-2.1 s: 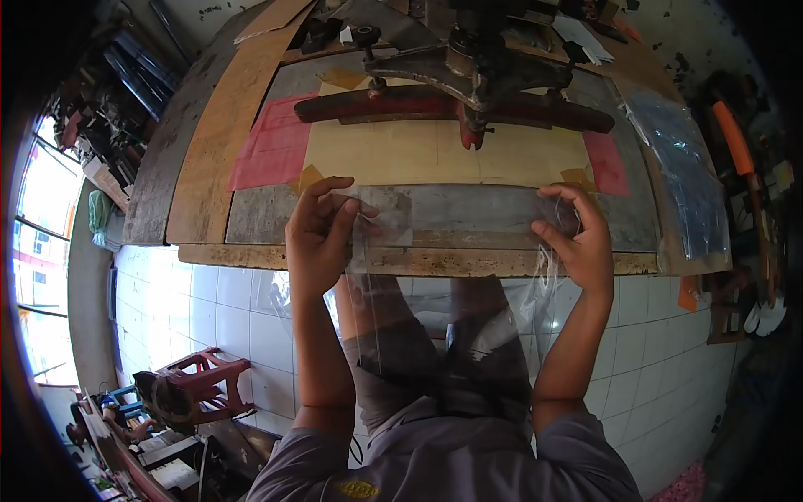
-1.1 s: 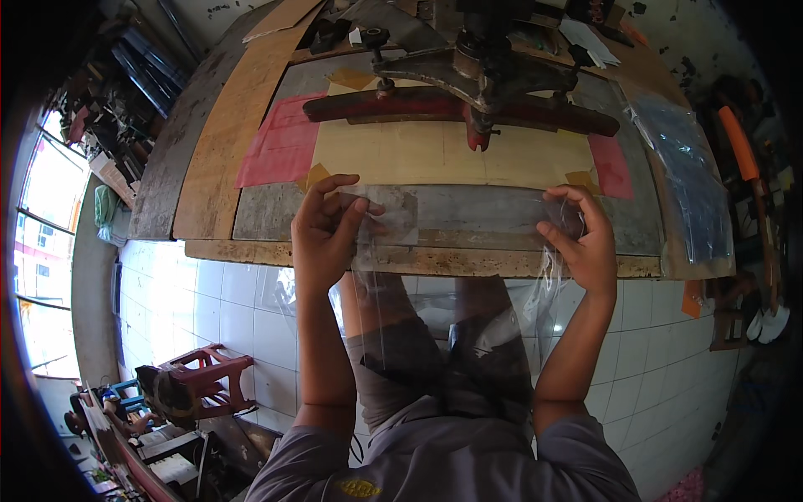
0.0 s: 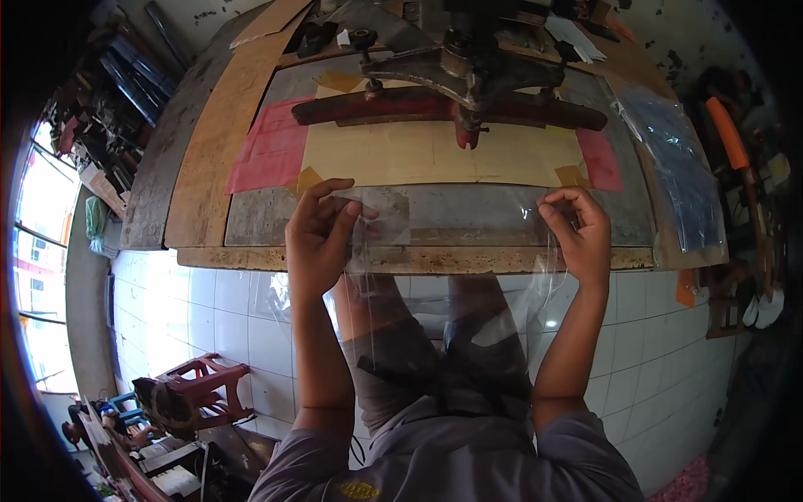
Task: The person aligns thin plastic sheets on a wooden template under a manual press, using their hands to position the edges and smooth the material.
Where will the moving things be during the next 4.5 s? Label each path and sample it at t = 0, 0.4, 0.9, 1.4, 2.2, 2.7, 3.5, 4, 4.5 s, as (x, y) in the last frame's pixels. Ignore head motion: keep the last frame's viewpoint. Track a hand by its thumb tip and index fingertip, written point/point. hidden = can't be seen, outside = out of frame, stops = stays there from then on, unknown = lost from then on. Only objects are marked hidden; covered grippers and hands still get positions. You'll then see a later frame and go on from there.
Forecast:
left hand: (352, 206)/(347, 183) (357, 206)/(353, 183) (361, 207)/(358, 186) (356, 205)/(350, 183) (343, 204)/(337, 184) (347, 204)/(341, 184) (345, 202)/(339, 182) (336, 199)/(330, 179) (338, 199)/(332, 179)
right hand: (544, 206)/(549, 202) (548, 203)/(551, 203) (560, 202)/(562, 201) (559, 205)/(562, 206) (565, 212)/(563, 212) (566, 207)/(564, 203) (561, 210)/(562, 203) (548, 213)/(556, 212) (554, 213)/(562, 207)

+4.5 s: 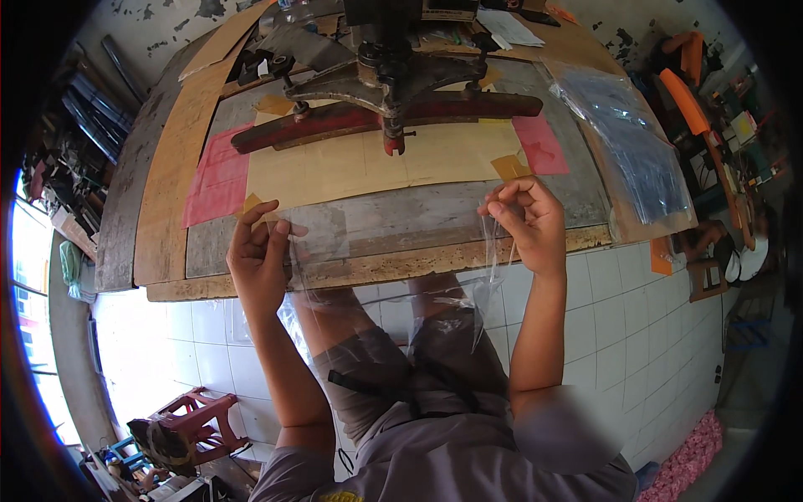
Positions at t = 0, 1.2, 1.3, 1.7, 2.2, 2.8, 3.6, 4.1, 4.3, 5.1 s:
clear plastic sheet: (393, 284) (392, 283) (392, 284) (394, 290) (396, 289) (389, 286) (409, 260) (408, 268) (400, 273) (404, 276)
left hand: (281, 221)/(274, 202) (291, 221)/(285, 201) (290, 221)/(283, 200) (285, 216)/(279, 198) (290, 213)/(285, 194) (283, 215)/(277, 194) (280, 229)/(269, 211) (288, 227)/(276, 203) (290, 226)/(284, 213) (302, 220)/(303, 214)
right hand: (493, 206)/(501, 198) (498, 194)/(507, 188) (495, 195)/(503, 187) (488, 192)/(493, 183) (492, 207)/(489, 185) (486, 201)/(486, 194) (505, 205)/(505, 194) (509, 202)/(510, 189) (501, 199)/(503, 190) (504, 196)/(503, 191)

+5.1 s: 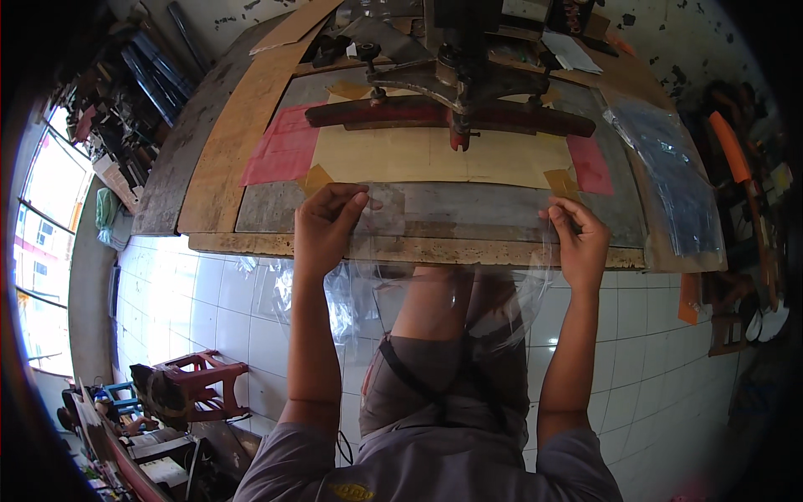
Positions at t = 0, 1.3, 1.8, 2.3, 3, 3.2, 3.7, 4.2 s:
clear plastic sheet: (449, 265) (448, 265) (480, 277) (477, 270) (465, 299) (456, 288) (454, 265) (456, 227)
left hand: (363, 196)/(364, 192) (359, 201)/(358, 199) (374, 246)/(368, 242) (375, 252)/(367, 248) (321, 210)/(322, 206) (310, 195)/(315, 193) (343, 183)/(347, 186) (368, 148)/(362, 140)
right hand: (552, 206)/(552, 202) (554, 210)/(553, 211) (574, 266)/(574, 260) (563, 273)/(566, 260) (601, 233)/(595, 229) (593, 212)/(586, 213) (568, 186)/(565, 189) (527, 152)/(536, 149)

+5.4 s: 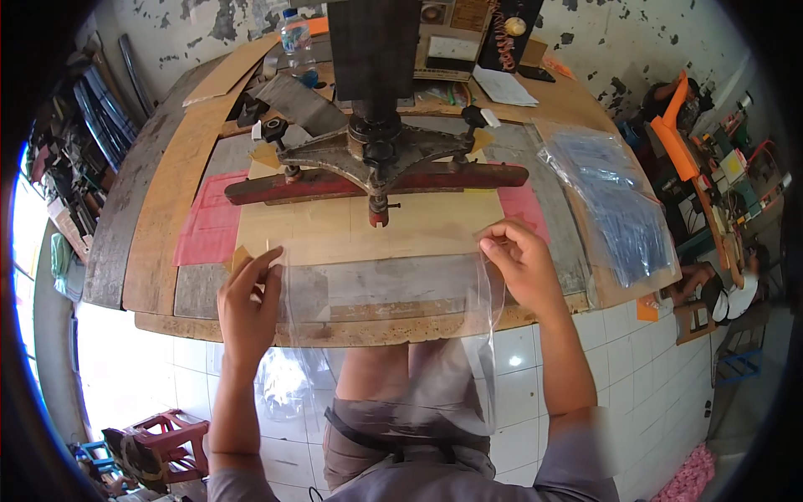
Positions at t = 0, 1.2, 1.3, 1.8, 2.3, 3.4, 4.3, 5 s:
clear plastic sheet: (386, 329) (381, 359) (380, 358) (391, 308) (389, 295) stops
left hand: (275, 271)/(277, 250) (222, 316)/(219, 292) (225, 315)/(222, 291) (284, 244)/(287, 231) (285, 231)/(289, 222) (287, 235)/(289, 223) (292, 229)/(294, 217) (297, 231)/(301, 218)
right hand: (486, 242)/(480, 238) (535, 293)/(521, 299) (532, 290)/(518, 296) (462, 219)/(469, 231) (455, 215)/(474, 218) (465, 227)/(462, 219) (475, 220)/(467, 210) (479, 219)/(471, 208)

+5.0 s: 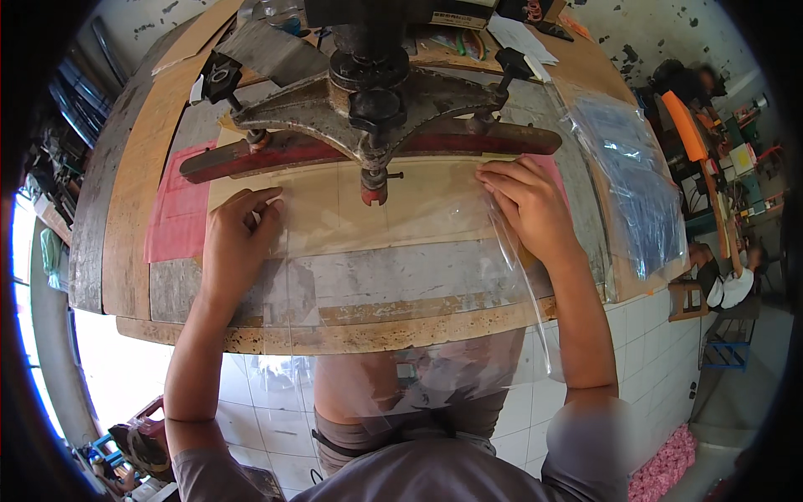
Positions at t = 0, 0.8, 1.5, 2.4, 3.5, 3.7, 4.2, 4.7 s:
clear plastic sheet: (386, 281) (396, 277) (397, 281) (398, 274) (409, 284) stops
left hand: (272, 209)/(276, 191) (282, 199)/(279, 194) (280, 198)/(279, 190) (277, 199)/(276, 189) (239, 298)/(225, 262) (252, 340)/(232, 313) (251, 335)/(227, 311) (251, 339)/(223, 317)
right hand: (494, 190)/(485, 177) (500, 184)/(490, 171) (497, 180)/(489, 167) (502, 187)/(495, 177) (541, 297)/(551, 269) (543, 299)/(554, 271) (533, 305)/(547, 276) unknown

